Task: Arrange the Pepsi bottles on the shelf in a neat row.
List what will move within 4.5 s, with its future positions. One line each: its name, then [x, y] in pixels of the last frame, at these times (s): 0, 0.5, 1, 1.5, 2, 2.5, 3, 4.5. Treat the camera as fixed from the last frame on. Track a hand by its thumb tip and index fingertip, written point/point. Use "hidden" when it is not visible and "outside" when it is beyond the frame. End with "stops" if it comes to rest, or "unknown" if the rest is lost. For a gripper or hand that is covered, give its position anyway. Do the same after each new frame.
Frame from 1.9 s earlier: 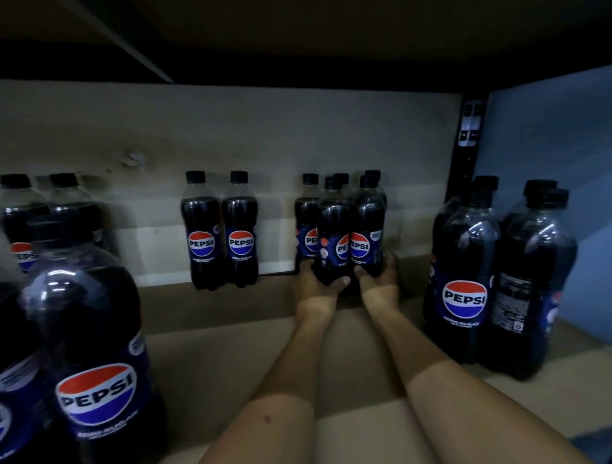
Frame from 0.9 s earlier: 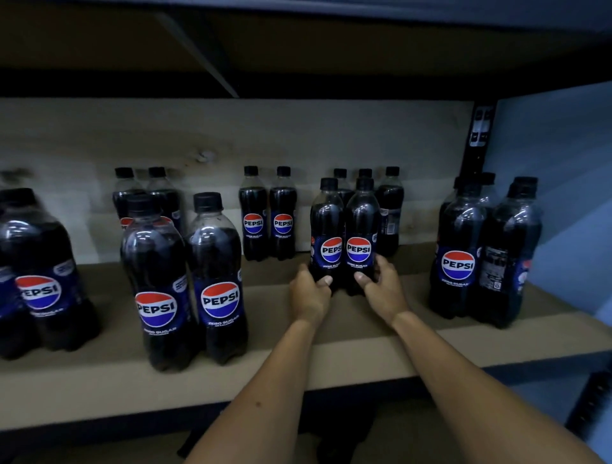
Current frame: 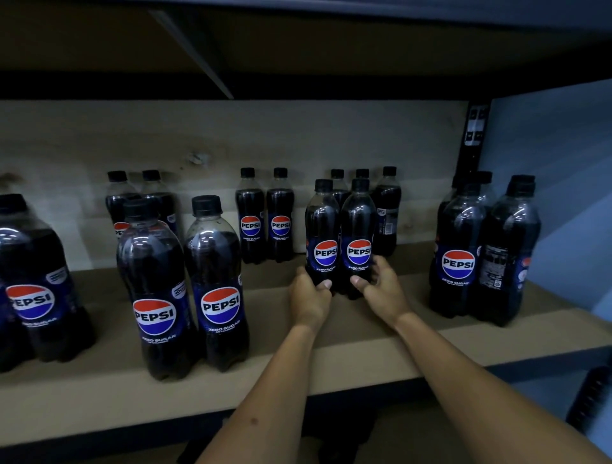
Pepsi bottle: [460, 251] [460, 251] [460, 251] [458, 247] [416, 260] [395, 265] stops
Pepsi bottle: [508, 255] [508, 255] [508, 255] [509, 255] [462, 264] [443, 267] stops
left hand: [326, 281]/[314, 272] [323, 282]/[315, 272] [319, 282]/[309, 258] [477, 304]/[443, 270] [435, 319]/[398, 285] [408, 330]/[381, 296] [404, 329]/[377, 296] [402, 328]/[378, 297]
right hand: [352, 280]/[359, 257] [354, 280]/[359, 255] [379, 293]/[388, 277] [488, 306]/[515, 282] [455, 321]/[464, 284] [431, 320]/[441, 291] [417, 327]/[439, 292] [422, 326]/[445, 295]

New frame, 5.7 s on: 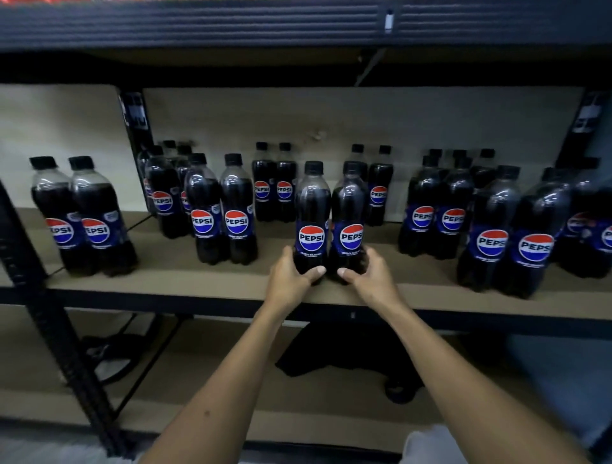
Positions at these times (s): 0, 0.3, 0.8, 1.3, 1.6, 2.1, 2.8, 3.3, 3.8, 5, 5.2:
Pepsi bottle: [422, 208] [422, 208] [422, 208] [422, 208] [422, 208] [422, 207] [347, 197] [345, 200] [327, 186] stops
Pepsi bottle: [453, 209] [453, 209] [453, 209] [453, 209] [453, 209] [455, 209] [376, 200] [374, 202] [355, 202] stops
Pepsi bottle: [312, 224] [294, 223] stops
Pepsi bottle: [350, 224] [330, 223] stops
left hand: [323, 269]/[303, 251] [305, 266]/[285, 250] [305, 271]/[284, 248] [385, 261]/[388, 250] [419, 159]/[423, 152] [440, 164]/[429, 162] [357, 154]/[351, 155] [351, 156]/[347, 157] [332, 155]/[330, 157] [344, 144]/[334, 140] [378, 124]/[371, 127]
right hand: [335, 271]/[350, 247] [318, 272]/[338, 249] [315, 271]/[338, 249] [409, 248]/[417, 233] [453, 145]/[446, 140] [457, 166]/[458, 162] [379, 154]/[382, 146] [371, 157]/[376, 153] [354, 155]/[356, 153] [364, 154]/[363, 142] [412, 140]/[410, 133]

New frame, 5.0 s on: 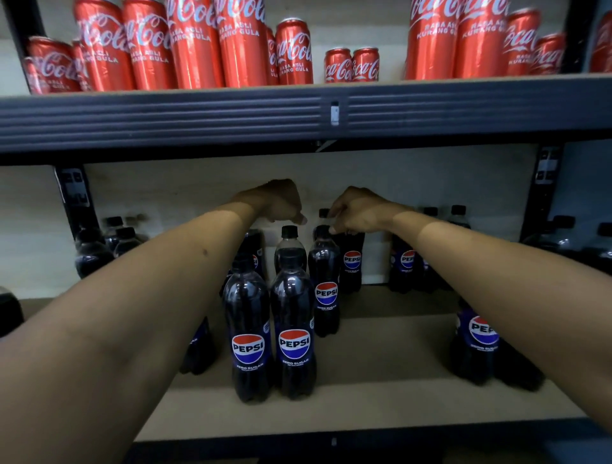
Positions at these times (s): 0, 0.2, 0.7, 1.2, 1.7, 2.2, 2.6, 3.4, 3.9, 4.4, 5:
Pepsi bottle: [478, 333] [478, 333] [478, 333] [468, 310] [399, 312] [398, 313] [403, 316] stops
Pepsi bottle: [523, 356] [523, 356] [523, 356] [523, 316] [451, 318] [447, 318] stops
Pepsi bottle: [579, 300] [579, 300] [579, 300] [579, 300] [579, 300] [579, 300] [579, 300] [533, 277] [527, 290] [529, 309] [524, 306]
Pepsi bottle: [600, 251] [600, 251] [600, 251] [600, 251] [600, 251] [600, 251] [600, 251] [596, 284] [582, 297] [584, 314] [575, 311]
left hand: [307, 220]/[295, 215] [341, 202]/[334, 203] [481, 349]/[442, 314] [476, 375]/[451, 342] [406, 374]/[383, 348] [405, 374]/[385, 346] [454, 395]/[452, 380] [551, 330]/[509, 298] [544, 345]/[506, 318] [554, 374]/[513, 344] [544, 372]/[511, 347]
right hand: [329, 229]/[328, 215] [380, 218]/[377, 208] [588, 304]/[600, 285] [512, 376]/[516, 341] [441, 375]/[449, 334] [440, 376]/[446, 336] [511, 388]/[529, 352] [579, 342]/[594, 305] [557, 355]/[575, 324] [572, 382]/[574, 344] [580, 382]/[577, 342]

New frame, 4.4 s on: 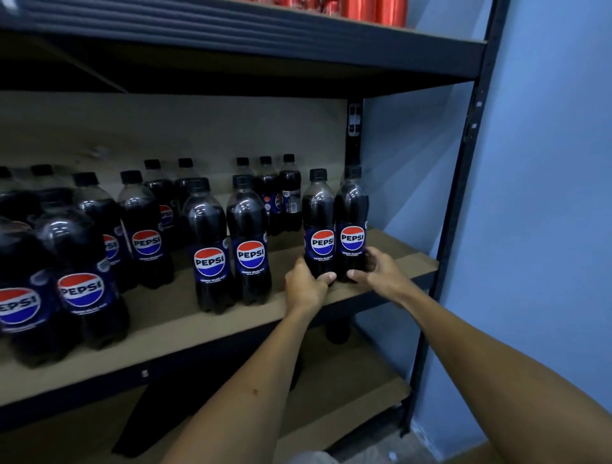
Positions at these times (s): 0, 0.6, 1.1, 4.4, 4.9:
Pepsi bottle: [319, 228] [319, 227] [302, 218] stops
Pepsi bottle: [352, 225] [354, 225] [331, 213] [324, 220] [324, 220]
left hand: [334, 272]/[313, 258] [329, 273]/[313, 261] [311, 258]/[293, 245] unknown
right hand: [345, 275]/[352, 250] [353, 275]/[356, 248] [331, 258]/[336, 235] [336, 198]/[351, 175] [343, 193]/[361, 176]

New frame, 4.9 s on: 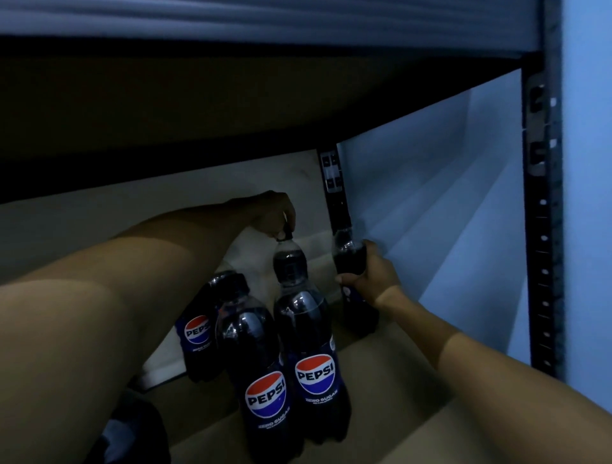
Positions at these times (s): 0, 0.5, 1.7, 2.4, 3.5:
Pepsi bottle: [354, 280] [354, 275] [339, 265] [334, 265] [330, 266]
right hand: [336, 278]/[357, 246] [354, 319]/[362, 286] [343, 313]/[350, 287] [339, 316]/[347, 289] [337, 312]/[344, 290]

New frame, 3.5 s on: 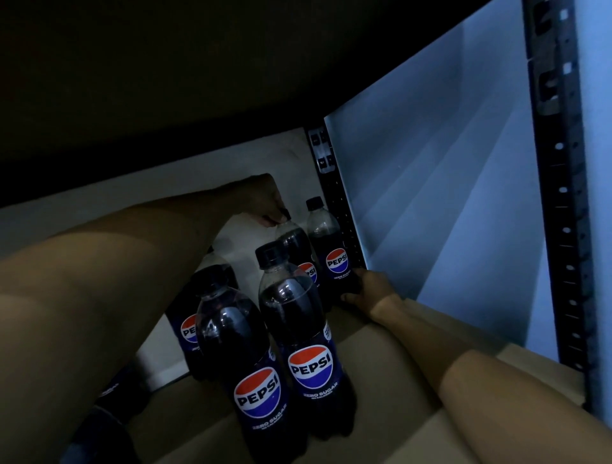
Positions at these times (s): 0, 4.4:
Pepsi bottle: [329, 251] [308, 250]
Pepsi bottle: [298, 255] [278, 245]
left hand: [284, 223]/[286, 214] [53, 231]/[54, 230]
right hand: [341, 298]/[348, 274] [166, 189]/[191, 183]

